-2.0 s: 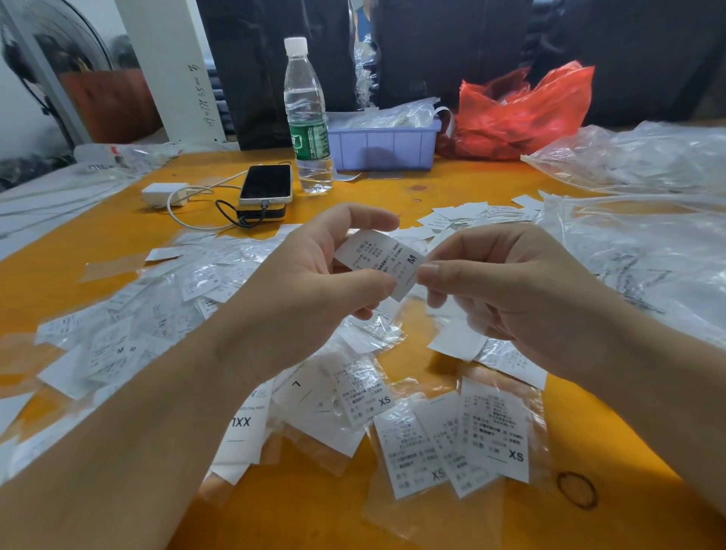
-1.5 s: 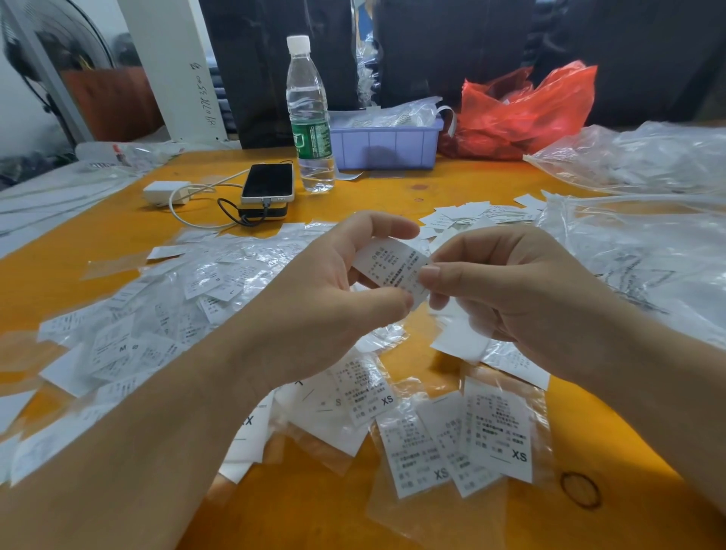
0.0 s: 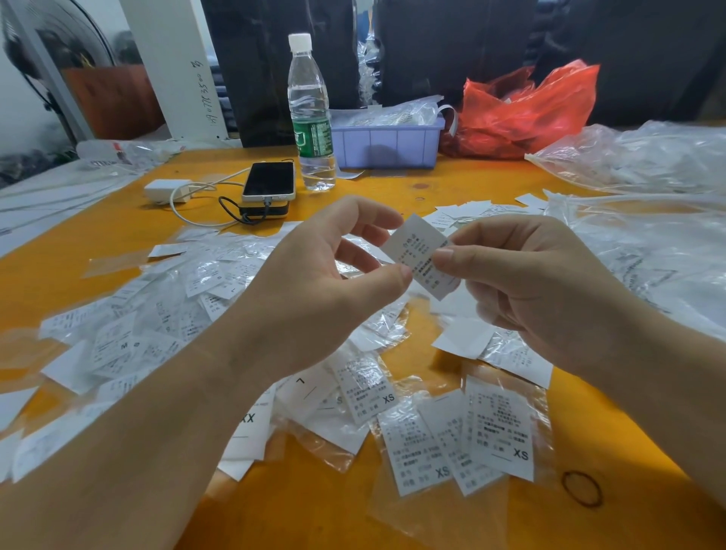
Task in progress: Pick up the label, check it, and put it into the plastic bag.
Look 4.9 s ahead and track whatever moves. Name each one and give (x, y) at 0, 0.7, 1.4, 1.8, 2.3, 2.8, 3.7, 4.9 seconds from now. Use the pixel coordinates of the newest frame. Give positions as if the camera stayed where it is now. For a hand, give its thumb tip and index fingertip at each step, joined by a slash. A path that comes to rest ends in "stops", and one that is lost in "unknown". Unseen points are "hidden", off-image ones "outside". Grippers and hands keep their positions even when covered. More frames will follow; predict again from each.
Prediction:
white size M label: (423, 256) (428, 261) (439, 271) (443, 275) (445, 278) (447, 276) (417, 279) (404, 293)
left hand: (413, 263)/(414, 225) (421, 271)/(420, 230) (432, 279)/(432, 238) (438, 285)/(434, 246) (438, 288)/(438, 243) (416, 270)/(411, 252) (387, 251)/(387, 275) (397, 254)/(395, 273)
right hand: (432, 257)/(433, 270) (432, 258)/(427, 274) (429, 260)/(430, 278) (428, 258)/(430, 274) (430, 261)/(430, 275) (436, 266)/(432, 276) (432, 264)/(429, 276) (421, 268)/(421, 278)

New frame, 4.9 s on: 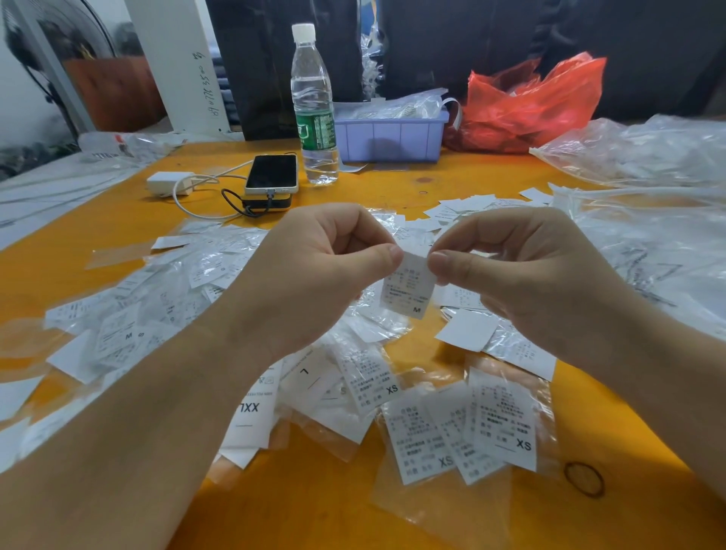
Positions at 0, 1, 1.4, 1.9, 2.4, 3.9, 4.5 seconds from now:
white size M label: (408, 285) (412, 295) (404, 293) (378, 278) hidden (360, 313) (360, 313)
left hand: (401, 245)/(400, 264) (407, 264)/(410, 269) (392, 258)/(396, 265) (344, 232)/(351, 246) (400, 265)/(393, 262) (389, 255)/(389, 265) (416, 272)/(414, 279)
right hand: (426, 259)/(426, 269) (419, 270)/(420, 279) (425, 264)/(430, 274) (427, 256)/(430, 273) (435, 228)/(430, 272) (430, 274)/(423, 249) (458, 286)/(432, 263)

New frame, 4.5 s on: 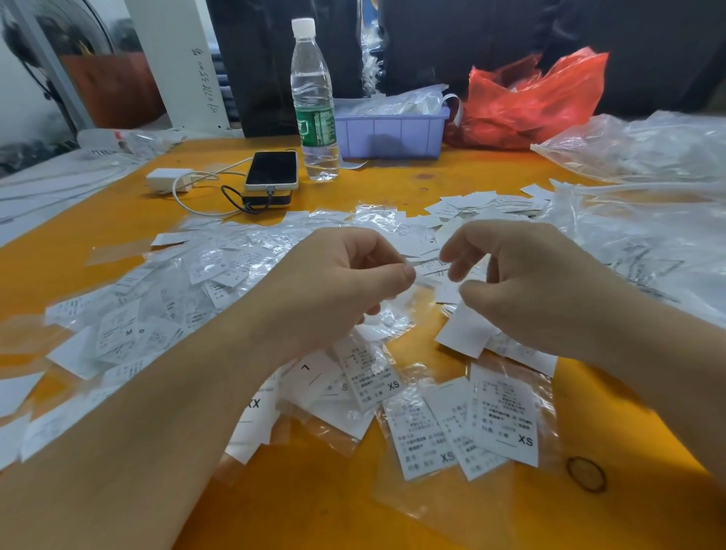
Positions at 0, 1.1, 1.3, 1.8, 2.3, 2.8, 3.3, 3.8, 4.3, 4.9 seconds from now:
white size XL label: (466, 331) (441, 276) (440, 235) (443, 241) (441, 229) (434, 224) (426, 236) (424, 253) (424, 262) (414, 265)
left hand: (417, 268)/(415, 275) (395, 241)/(395, 244) (367, 214)/(371, 219) (370, 212)/(371, 219) (380, 217)/(384, 221) (405, 236)/(407, 237) (409, 250)/(413, 244) (409, 258)/(411, 261) (419, 259)/(415, 272) (428, 290)/(418, 253)
right hand: (459, 282)/(433, 259) (443, 259)/(432, 264) (449, 224)/(441, 223) (455, 220)/(448, 222) (459, 218)/(456, 209) (455, 219)/(451, 200) (441, 247)/(439, 220) (435, 260)/(431, 244) (433, 265)/(424, 250) (435, 282)/(417, 250)

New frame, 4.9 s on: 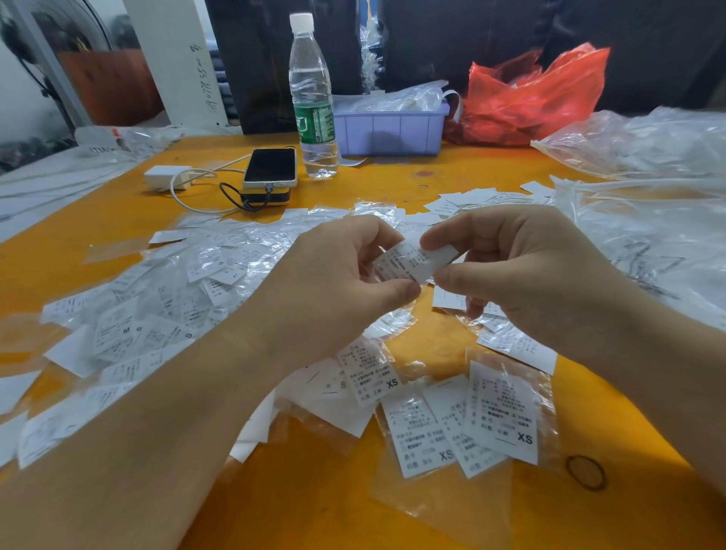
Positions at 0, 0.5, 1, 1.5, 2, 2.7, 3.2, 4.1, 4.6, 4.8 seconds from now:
white size XL label: (413, 262) (406, 268) (395, 269) (384, 274) (395, 277) (407, 287) (412, 294) (416, 283) (431, 259) (436, 255)
left hand: (427, 288)/(417, 250) (431, 294)/(415, 225) (417, 304)/(419, 223) (407, 296)/(417, 228) (398, 297)/(426, 231) (417, 305)/(438, 246) (415, 316)/(437, 250) (423, 322)/(431, 230) (412, 270)/(406, 237) (391, 250)/(397, 257)
right hand: (434, 279)/(416, 247) (427, 283)/(411, 251) (419, 272)/(410, 254) (414, 276)/(403, 270) (416, 273)/(408, 284) (420, 274)/(412, 282) (418, 282)/(411, 288) (417, 306)/(402, 286) (428, 280)/(418, 243) (431, 273)/(427, 228)

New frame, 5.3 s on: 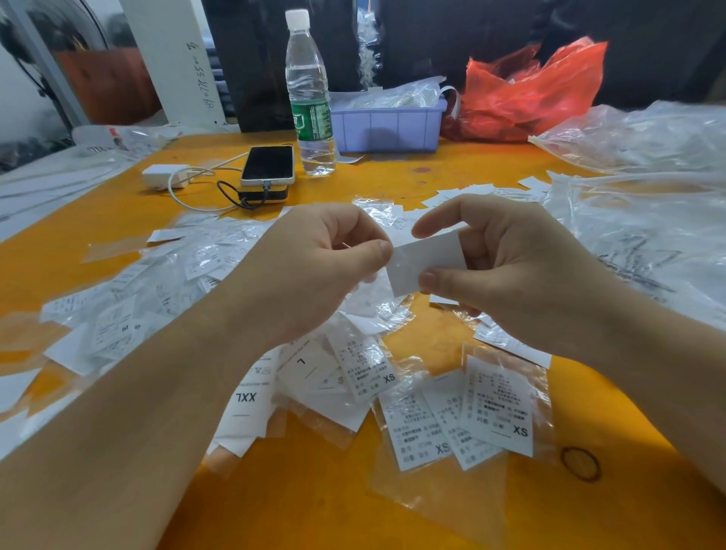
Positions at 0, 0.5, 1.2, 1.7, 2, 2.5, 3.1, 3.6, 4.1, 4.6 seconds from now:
white size XL label: (425, 262) (420, 269) (442, 238) (448, 230) (449, 228) (445, 233) (425, 256) (409, 264) (394, 261) (398, 256)
left hand: (389, 240)/(395, 251) (393, 240)/(398, 256) (363, 230)/(379, 245) (370, 251)/(387, 241) (362, 248)/(381, 237) (364, 225)/(370, 233) (397, 249)/(400, 250) (402, 260)/(400, 242) (405, 267)/(395, 235) (385, 263)/(391, 238)
right hand: (418, 280)/(410, 238) (414, 286)/(405, 244) (431, 257)/(429, 211) (435, 248)/(437, 201) (435, 244)/(438, 197) (430, 251)/(434, 203) (425, 247)/(424, 238) (422, 252)/(421, 236) (425, 257)/(426, 229) (429, 254)/(430, 224)

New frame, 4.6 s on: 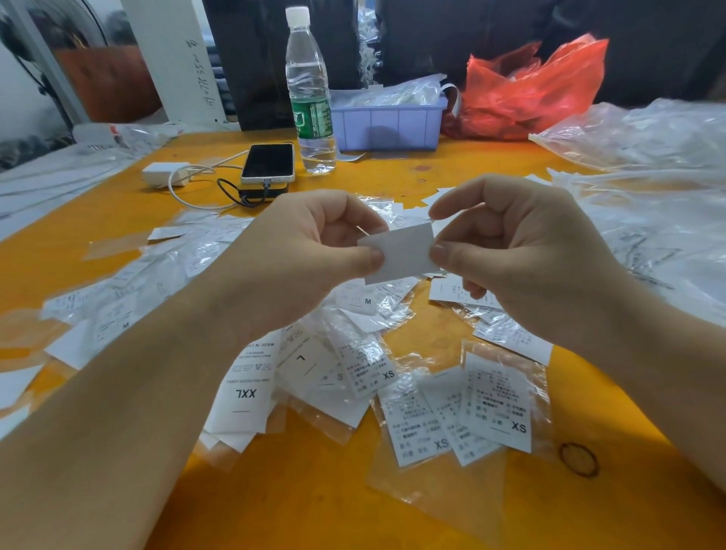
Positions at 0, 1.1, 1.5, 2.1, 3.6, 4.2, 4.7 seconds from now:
white size XL label: (398, 253) (388, 280) (375, 269) (367, 278) hidden hidden hidden
white size M care label: (459, 291) (459, 291) (459, 291) hidden (421, 250) (412, 246) (402, 250)
left hand: (385, 260)/(391, 235) (415, 274)/(419, 240) (404, 260)/(402, 226) (409, 263)/(406, 233) (416, 257)/(407, 246) (407, 245)/(411, 210) (400, 244)/(405, 214)
right hand: (429, 251)/(429, 222) (416, 267)/(414, 240) (418, 266)/(409, 270) (409, 289)/(399, 278) (439, 232)/(432, 249) (436, 238)/(421, 244) (434, 297)/(441, 294)

